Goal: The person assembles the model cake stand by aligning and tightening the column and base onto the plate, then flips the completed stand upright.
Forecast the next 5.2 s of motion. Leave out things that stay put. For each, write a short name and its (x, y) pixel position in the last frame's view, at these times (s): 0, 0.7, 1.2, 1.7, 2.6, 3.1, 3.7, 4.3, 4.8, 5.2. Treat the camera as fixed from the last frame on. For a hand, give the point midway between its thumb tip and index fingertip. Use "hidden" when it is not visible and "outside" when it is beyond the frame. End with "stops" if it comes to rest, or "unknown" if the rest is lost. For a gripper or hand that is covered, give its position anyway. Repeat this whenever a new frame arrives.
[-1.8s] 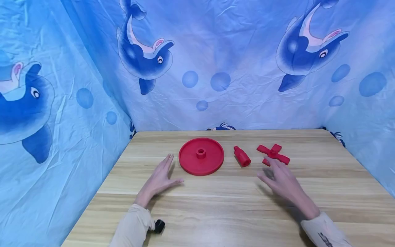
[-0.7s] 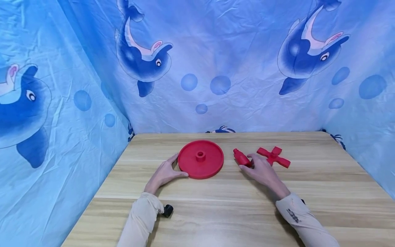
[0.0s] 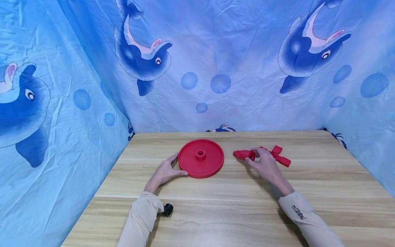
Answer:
red cylindrical column: (244, 155) (235, 149) (220, 148) (210, 150) (207, 148) (203, 148) (200, 149) stops
right hand: (247, 156) (236, 149) (220, 148) (210, 149) (203, 146) (199, 143) (196, 143) stops

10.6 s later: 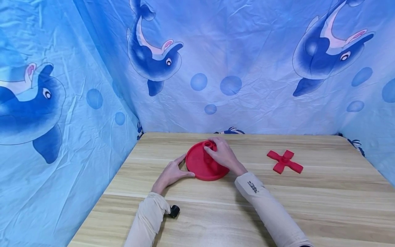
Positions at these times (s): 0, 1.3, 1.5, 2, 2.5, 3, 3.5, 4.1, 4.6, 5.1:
right hand: (203, 144) (203, 146) (203, 146) (210, 146) (224, 148) (240, 150) (258, 152) (279, 156) (291, 162) (296, 168)

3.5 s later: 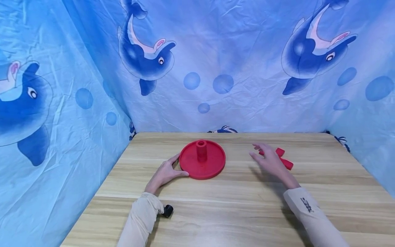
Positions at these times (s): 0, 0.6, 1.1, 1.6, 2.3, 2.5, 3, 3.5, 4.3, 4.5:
red cross-shaped base: (279, 156) (279, 156) (279, 156) (279, 156) (276, 158) (276, 158) (273, 154) (266, 150) (250, 145) (246, 144)
right hand: (250, 150) (271, 153) (281, 158) (286, 165) (288, 167) (288, 165) (286, 160) (279, 155) (262, 151) (259, 151)

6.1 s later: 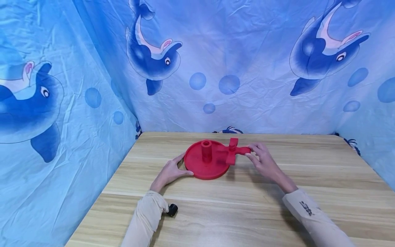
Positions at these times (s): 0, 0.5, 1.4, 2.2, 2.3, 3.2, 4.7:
red cross-shaped base: (232, 150) (222, 152) (209, 152) (207, 140) stops
right hand: (243, 152) (232, 152) (219, 145) (216, 143) (216, 142) (215, 145) (212, 150)

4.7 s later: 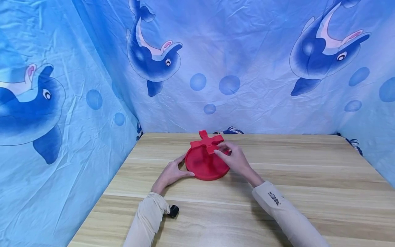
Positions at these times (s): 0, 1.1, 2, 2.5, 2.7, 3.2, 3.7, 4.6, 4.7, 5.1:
right hand: (213, 150) (218, 141) (215, 150) (219, 146) (220, 144) (218, 141) (218, 142) (215, 148) stops

